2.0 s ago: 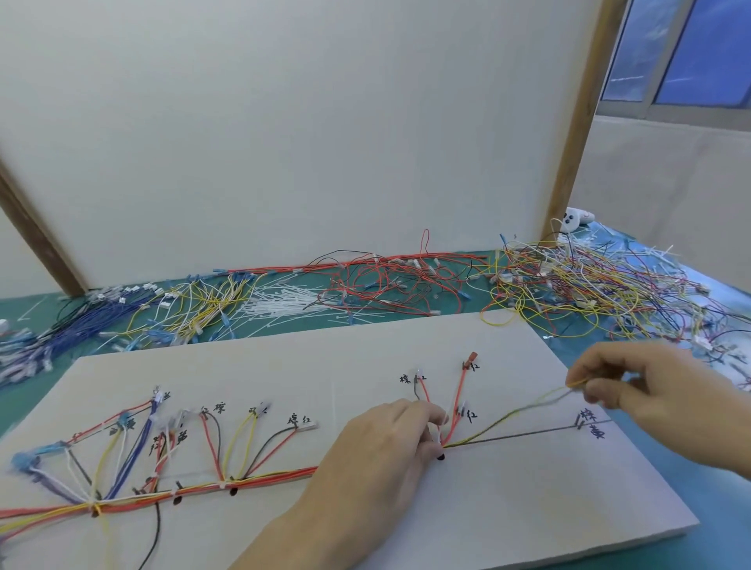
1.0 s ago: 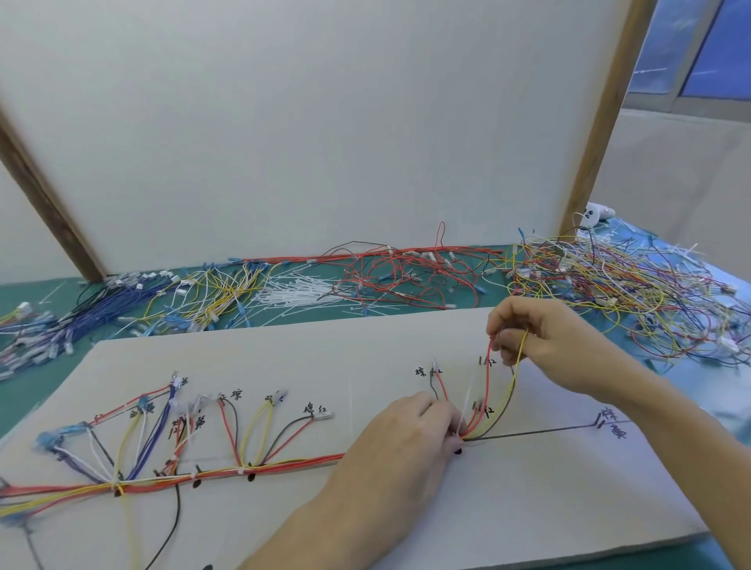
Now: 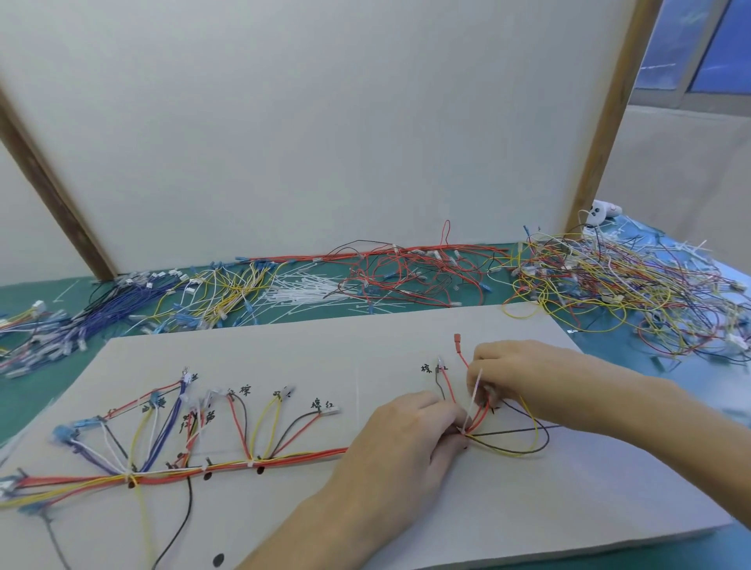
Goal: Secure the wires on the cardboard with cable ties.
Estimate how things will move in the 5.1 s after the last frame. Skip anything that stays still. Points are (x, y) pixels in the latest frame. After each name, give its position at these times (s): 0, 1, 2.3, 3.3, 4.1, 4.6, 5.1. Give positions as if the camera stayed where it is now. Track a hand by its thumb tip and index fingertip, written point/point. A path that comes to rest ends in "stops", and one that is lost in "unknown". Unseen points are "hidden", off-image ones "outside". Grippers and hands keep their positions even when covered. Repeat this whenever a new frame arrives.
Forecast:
multicolored wire harness bundle: (258, 463) (258, 463) (295, 460) (241, 464) (269, 461) (292, 454) (292, 450)
left hand: (465, 430)/(468, 427) (469, 428)/(470, 422) (327, 410)/(338, 397) (363, 437)/(350, 442) (296, 476)/(284, 466) (272, 450)/(270, 460) (266, 445)/(263, 456)
right hand: (506, 385)/(470, 396) (489, 395)/(473, 395) (491, 374)/(474, 360) (372, 411)/(381, 427) (335, 381)/(332, 389) (329, 400)/(337, 409) (308, 395)/(290, 404)

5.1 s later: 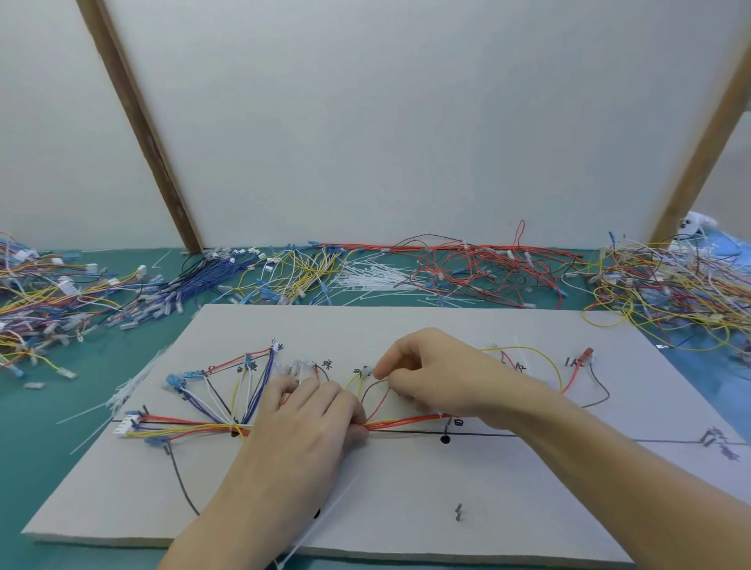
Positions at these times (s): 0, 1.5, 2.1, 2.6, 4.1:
multicolored wire harness bundle: (368, 425) (358, 413) (342, 425) (346, 427) (335, 439)
left hand: (356, 415)/(349, 425) (339, 413)/(354, 406) (277, 423)/(279, 408) (272, 424)/(280, 427) (250, 423)/(265, 415)
right hand: (392, 375)/(375, 382) (367, 369)/(359, 366) (317, 348)/(300, 353) (301, 358)/(289, 363) (266, 355)/(273, 367)

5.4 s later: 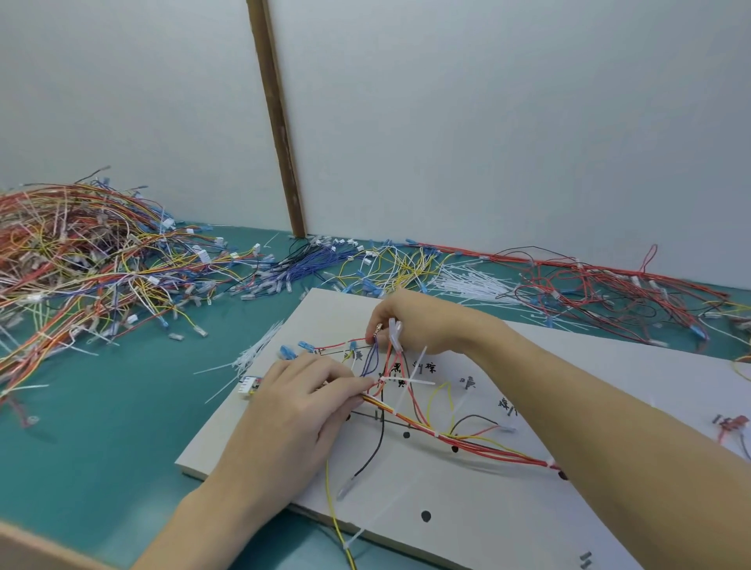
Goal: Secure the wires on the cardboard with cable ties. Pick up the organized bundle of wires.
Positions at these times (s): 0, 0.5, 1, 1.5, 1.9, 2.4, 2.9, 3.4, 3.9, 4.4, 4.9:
multicolored wire harness bundle: (437, 434) (427, 454) (430, 455) (414, 442) (405, 413) (492, 270) (577, 220) (573, 227) (539, 209) (526, 188) (464, 185)
left hand: (355, 392)/(367, 378) (297, 374)/(314, 365) (259, 388)/(282, 376) (245, 364)/(266, 349) (229, 326)/(233, 300) (518, 178)/(534, 192) (645, 114)/(637, 142) (620, 131)/(631, 129) (582, 110)/(580, 105) (503, 95)/(515, 86) (427, 108)/(434, 102)
right hand: (385, 332)/(368, 342) (361, 302)/(354, 322) (338, 356)/(339, 344) (327, 298)/(320, 295) (378, 237)/(371, 225) (627, 140)/(645, 135) outside (684, 118)/(669, 131) (643, 153)/(570, 191) (536, 242)/(504, 249) (564, 219)/(550, 217)

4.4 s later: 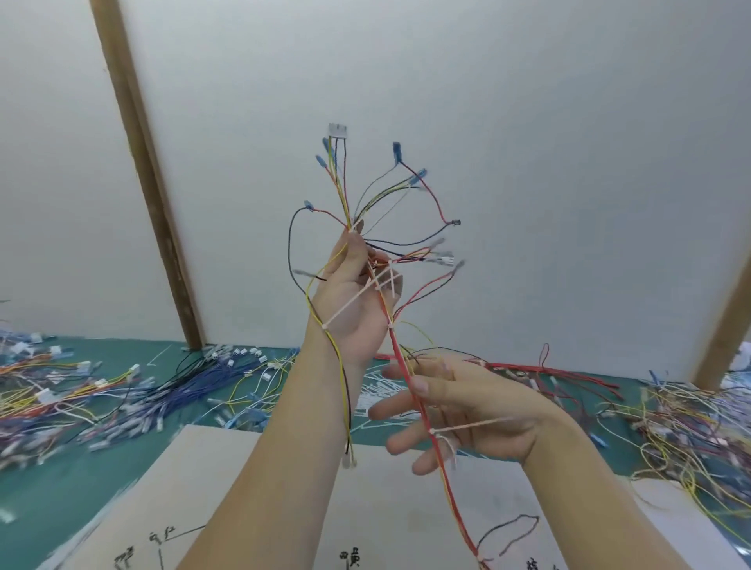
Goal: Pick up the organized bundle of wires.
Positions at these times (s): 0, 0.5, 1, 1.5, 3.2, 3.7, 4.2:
multicolored wire harness bundle: (391, 324) (328, 323) (357, 320) (353, 346) (354, 305) (364, 300) (384, 300)
left hand: (361, 234)/(370, 226) (296, 238)/(302, 233) (317, 263)/(321, 260) (350, 247)/(347, 227) (313, 246)/(307, 235) unknown
right hand: (400, 389)/(380, 387) (420, 369)/(409, 364) (427, 314)/(403, 325) (464, 379)/(477, 381) (471, 318)/(392, 369) (472, 309)/(449, 272) (449, 305)/(451, 250)

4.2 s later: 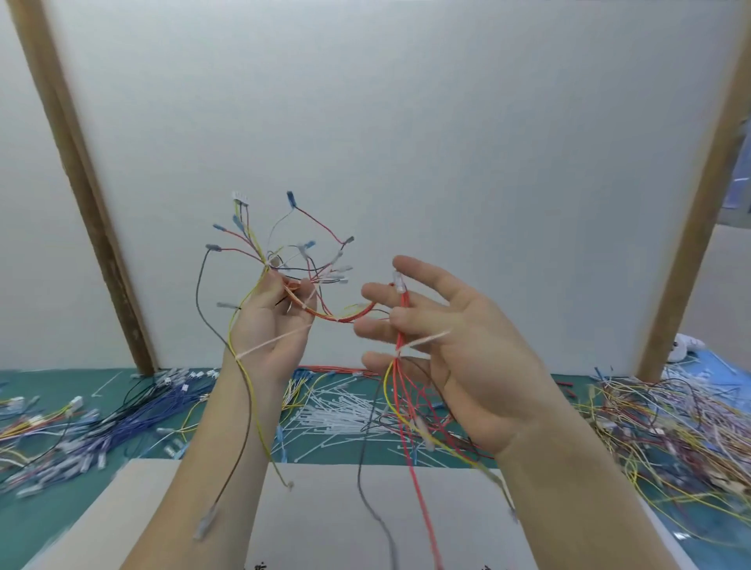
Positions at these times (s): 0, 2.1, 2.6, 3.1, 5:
multicolored wire harness bundle: (329, 316) (480, 322) (454, 288) (451, 337) hidden
left hand: (279, 270)/(288, 265) (453, 415)/(447, 417) (390, 294)/(383, 301) (400, 395)/(406, 393) unknown

